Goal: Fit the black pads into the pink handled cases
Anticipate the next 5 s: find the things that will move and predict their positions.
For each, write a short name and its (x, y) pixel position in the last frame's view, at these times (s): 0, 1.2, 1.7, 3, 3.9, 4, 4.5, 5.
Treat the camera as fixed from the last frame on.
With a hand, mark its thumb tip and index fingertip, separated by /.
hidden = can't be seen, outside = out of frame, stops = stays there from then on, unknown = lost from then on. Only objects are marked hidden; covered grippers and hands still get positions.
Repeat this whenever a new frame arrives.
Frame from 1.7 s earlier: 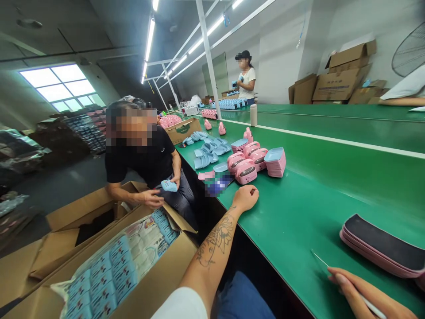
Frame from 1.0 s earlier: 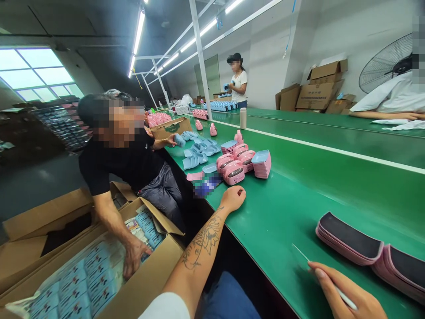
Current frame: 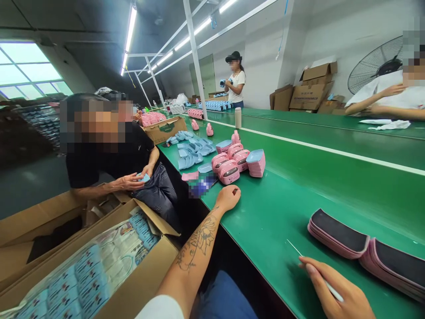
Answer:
white-handled screwdriver: (319, 275) (323, 275) (312, 267) outside (404, 294) (400, 296) (406, 300) (403, 301)
left hand: (239, 191)/(241, 192) (239, 190)/(241, 191) (241, 190)/(241, 191) (395, 293)/(402, 298) (294, 194)/(292, 192) (294, 195)/(292, 194) (313, 207)/(310, 208) (315, 210)/(313, 212)
right hand: (308, 271)/(300, 263) (308, 268)/(297, 261) (307, 262)/(293, 255) outside (394, 287)/(376, 270) (386, 287)/(368, 276) (402, 284)/(377, 288) (399, 285)/(375, 288)

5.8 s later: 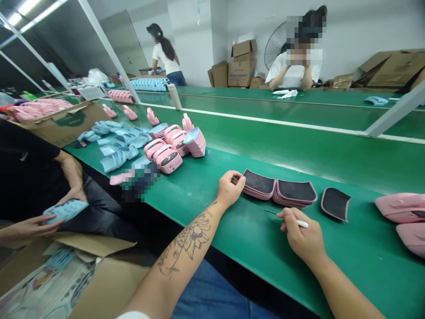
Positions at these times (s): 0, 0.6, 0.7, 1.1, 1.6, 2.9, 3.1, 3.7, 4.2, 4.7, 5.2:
white-handled screwdriver: (291, 220) (290, 221) (289, 221) (290, 221) (287, 222) (286, 221) (286, 222) (286, 223) (288, 221) (289, 222) (300, 227)
pink curved cover with black pad: (259, 183) (259, 183) (259, 183) (255, 179) (258, 181) (257, 182) (257, 181) (253, 184) (242, 177) (234, 172) (233, 172)
left hand: (243, 177)/(242, 179) (244, 178)/(242, 179) (244, 178)/(242, 178) (238, 175)/(239, 176) (240, 177)/(241, 177) (238, 177)/(240, 178) (238, 177)/(240, 178) (235, 174)/(236, 175) (226, 169)/(226, 167) stops
right hand: (286, 210)/(279, 218) (286, 211)/(277, 220) (285, 212)/(276, 220) (285, 213)/(276, 219) (282, 214)/(274, 219) (281, 214)/(274, 219) (281, 214)/(274, 218) (280, 216)/(273, 220) (282, 214)/(275, 220) (282, 215)/(275, 218) (300, 226)/(287, 224)

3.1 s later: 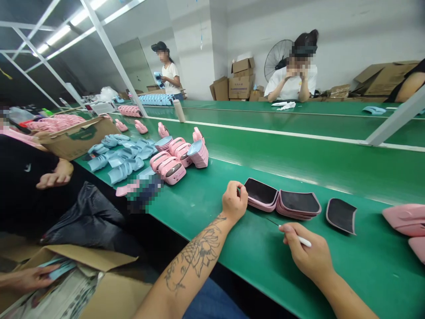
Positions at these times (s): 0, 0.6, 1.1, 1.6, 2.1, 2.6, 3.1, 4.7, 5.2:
white-handled screwdriver: (293, 235) (293, 237) (294, 234) (295, 235) (307, 241) (353, 202) (314, 223) stops
pink curved cover with black pad: (261, 192) (257, 195) (246, 187) (237, 182) (236, 182) (238, 184) (238, 185) (295, 233) (300, 232)
pink speaker case with handle: (198, 136) (198, 136) (198, 136) (198, 136) (198, 136) (198, 136) (198, 136) (198, 136) (216, 130)
left hand: (242, 188)/(244, 189) (239, 185)/(239, 185) (230, 180)/(230, 178) (228, 178)/(230, 178) (228, 178)/(231, 178) (227, 177)/(230, 177) (228, 178)/(230, 178) (258, 201)/(264, 193) (222, 130)/(214, 131)
right hand: (286, 227)/(280, 231) (285, 229)/(279, 233) (288, 227)/(281, 232) (288, 227)/(281, 231) (307, 240)/(294, 237) (351, 213)/(340, 206) (344, 215)/(335, 208) (315, 261)/(277, 214) unknown

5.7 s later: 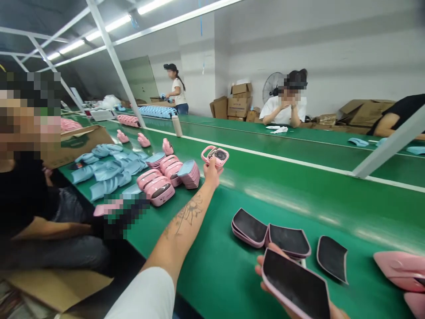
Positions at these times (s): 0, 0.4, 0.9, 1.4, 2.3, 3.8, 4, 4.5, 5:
pink curved cover with black pad: (296, 284) (270, 265) (239, 276) (235, 276) (234, 278) (234, 295) (235, 294) (232, 282) (233, 287)
pink speaker case with handle: (215, 158) (220, 242) (226, 268) (226, 272) (224, 274) (229, 289) (230, 287) stops
left hand: (212, 159)/(214, 158) (209, 247)/(211, 221) (219, 286)/(215, 244) (223, 297)/(218, 248) (227, 296)/(218, 248) (230, 279)/(225, 259) (232, 279)/(223, 258) (228, 263)/(228, 254) (233, 265)/(229, 254)
right hand: (345, 301)/(282, 256) (283, 285)/(269, 237) (225, 304)/(249, 248) (223, 299)/(244, 248) (225, 303)/(241, 250) (231, 317)/(232, 269) (228, 316)/(232, 268) (234, 307)/(233, 261) (230, 313)/(237, 274)

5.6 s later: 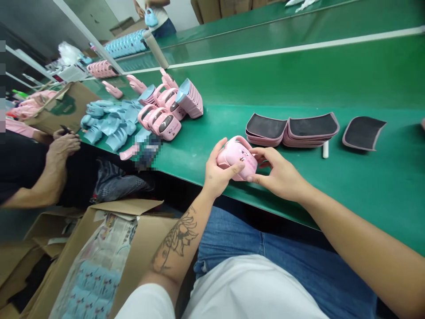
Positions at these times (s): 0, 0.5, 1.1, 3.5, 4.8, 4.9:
pink curved cover with black pad: (266, 127) (266, 127) (266, 127) (262, 119) (276, 187) (276, 187)
left hand: (244, 164)/(227, 140) (241, 158)/(226, 141) (232, 156)/(221, 146) (251, 115)/(253, 112) (277, 140)/(279, 140) (271, 134)/(274, 133)
right hand: (248, 177)/(248, 152) (245, 175)/(252, 155) (253, 162)/(240, 167) unknown

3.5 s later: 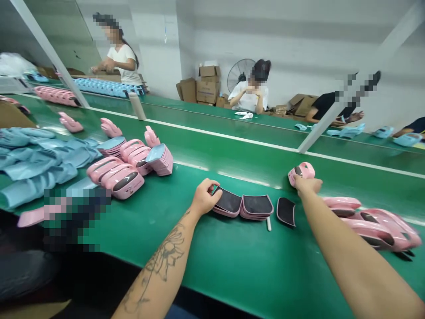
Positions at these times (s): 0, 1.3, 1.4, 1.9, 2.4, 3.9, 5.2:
pink curved cover with black pad: (227, 200) (242, 282) (242, 282) (243, 276) (245, 287) (247, 218) (245, 220)
left hand: (218, 190)/(219, 187) (239, 220)/(240, 219) (235, 215)/(236, 213) (239, 257)/(246, 245) (243, 258)/(246, 254) (230, 203)/(225, 204) (230, 208)/(227, 204)

